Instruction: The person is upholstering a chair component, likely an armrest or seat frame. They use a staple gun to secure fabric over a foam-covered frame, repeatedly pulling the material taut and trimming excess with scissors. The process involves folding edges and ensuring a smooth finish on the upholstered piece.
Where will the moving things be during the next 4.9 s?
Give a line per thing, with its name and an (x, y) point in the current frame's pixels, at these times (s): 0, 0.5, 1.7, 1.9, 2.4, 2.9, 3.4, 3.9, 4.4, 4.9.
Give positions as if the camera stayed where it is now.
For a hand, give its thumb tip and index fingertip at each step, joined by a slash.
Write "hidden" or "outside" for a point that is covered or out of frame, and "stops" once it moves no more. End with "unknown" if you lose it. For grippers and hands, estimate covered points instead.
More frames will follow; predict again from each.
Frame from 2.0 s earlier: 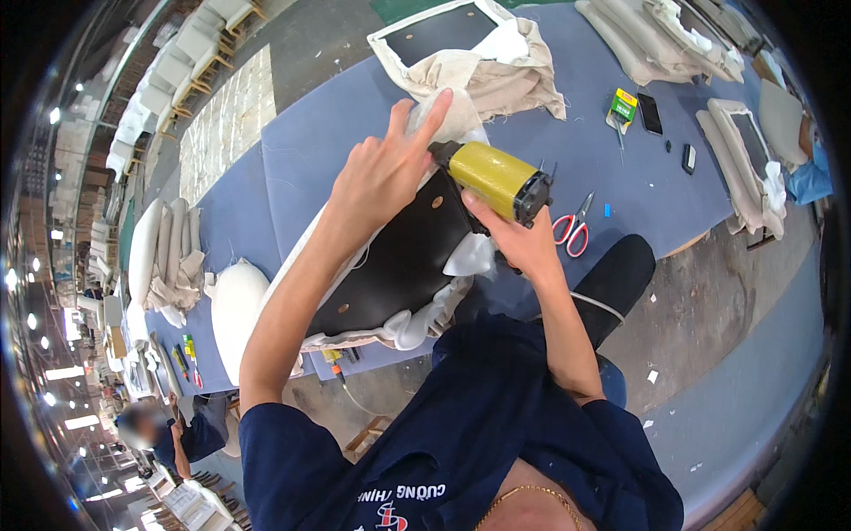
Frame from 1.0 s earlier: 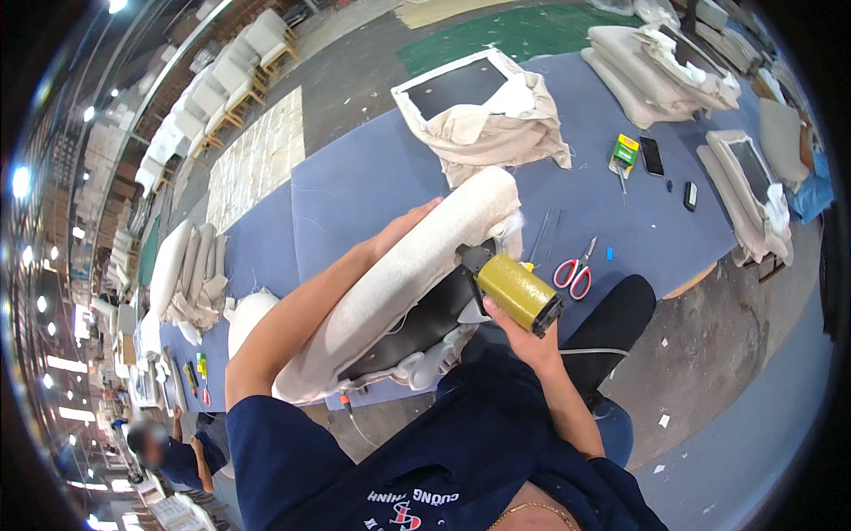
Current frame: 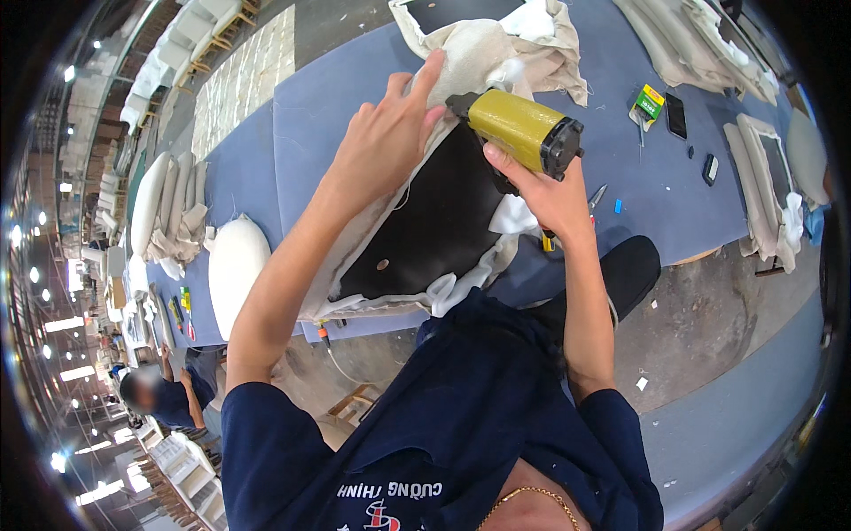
yellow pneumatic staple gun: (516, 131) (497, 174) (460, 192) (454, 216) (459, 238) (427, 229) (413, 264) (425, 286) (413, 311) (435, 339)
beige upholstered seat panel with black backing: (419, 206) (413, 204) (405, 209) (409, 203) (405, 209) (382, 218) (391, 201) (391, 218) (382, 245) (381, 274)
left hand: (436, 109)/(434, 55) (428, 143)/(451, 64) (381, 172)/(378, 108) (378, 189)/(390, 112) (344, 162)/(370, 169) (349, 215)/(330, 160) (353, 238)/(347, 158) (316, 241)/(341, 237) (347, 303)/(312, 255) (367, 333)/(327, 269)
right hand: (487, 152)/(496, 129) (470, 194)/(486, 176) (436, 223)/(451, 196) (442, 242)/(452, 211) (436, 261)/(446, 237) (405, 259)/(410, 231) (415, 287)/(409, 258) (406, 309)/(413, 280) (419, 337)/(412, 303) (435, 363)/(427, 333)

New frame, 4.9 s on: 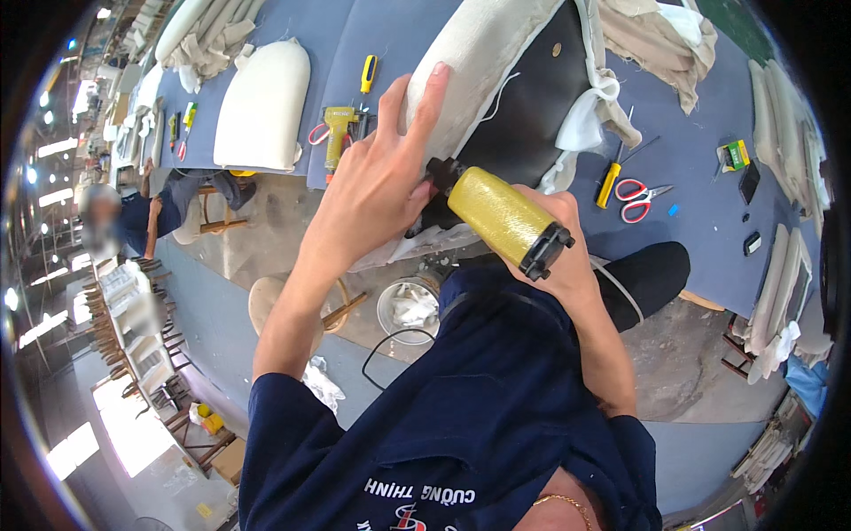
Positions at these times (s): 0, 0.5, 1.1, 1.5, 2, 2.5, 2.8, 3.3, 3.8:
yellow pneumatic staple gun: (501, 218) (578, 243) (490, 230) (463, 218) (464, 251) (434, 212) (419, 213) (441, 237) (566, 194)
beige upholstered seat panel with black backing: (492, 113) (481, 152) (434, 159) (441, 149) (443, 151) (405, 137) (427, 132) (412, 131) (454, 107)
left hand: (425, 177)/(438, 72) (431, 221)/(401, 115) (345, 182)/(360, 167) (365, 218)/(352, 145) (374, 242)/(366, 145) (336, 208)/(319, 160) (345, 217)/(334, 153) (364, 240)/(357, 150) (382, 131)/(385, 112)
right hand: (488, 246)/(496, 207) (522, 261)/(542, 233) (469, 246)/(472, 225) (437, 257)/(448, 225) (467, 291)/(464, 236) (414, 240)/(421, 223) (391, 241)/(396, 223) (427, 265)/(436, 247) (527, 209)/(521, 190)

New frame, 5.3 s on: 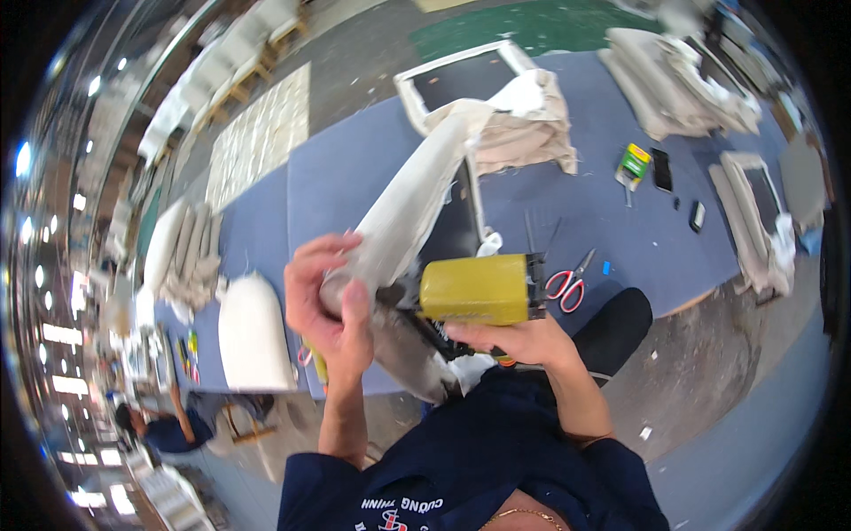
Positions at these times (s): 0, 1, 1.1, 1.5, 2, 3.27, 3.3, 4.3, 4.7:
yellow pneumatic staple gun: (472, 295) (638, 264) (638, 264) (630, 261) (679, 257) (645, 242) (641, 245) (639, 271) (639, 271)
beige upholstered seat panel with black backing: (419, 246) (522, 211) (517, 212) (508, 239) (507, 252) (472, 237) (473, 238) (463, 262) (457, 233)
left hand: (358, 279)/(342, 260) (426, 184)/(428, 176) (446, 184)/(450, 175) (479, 250)/(485, 174) (539, 220)/(560, 113) (448, 211)/(424, 174) (442, 211)/(418, 183) (405, 355)/(370, 310) (333, 279)/(311, 256)
right hand: (449, 335)/(441, 301) (584, 281)/(595, 265) (605, 275)/(620, 258) (622, 263)/(630, 243) (671, 249)/(672, 250) (636, 258)/(646, 243) (636, 263)/(644, 247) (541, 167)/(517, 165) (575, 159)/(555, 163)

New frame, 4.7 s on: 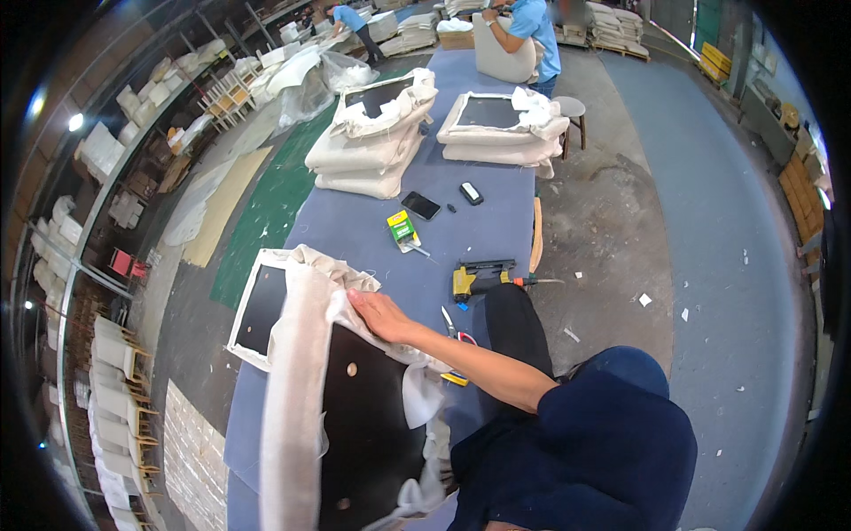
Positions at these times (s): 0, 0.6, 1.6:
beige upholstered seat panel with black backing: (346, 412) (321, 423) (323, 486)
left hand: (321, 506)/(297, 507) (290, 426)/(239, 414) (295, 455)/(246, 424)
right hand: (348, 297)/(349, 307) (350, 444)/(308, 398) (486, 275)/(469, 252)

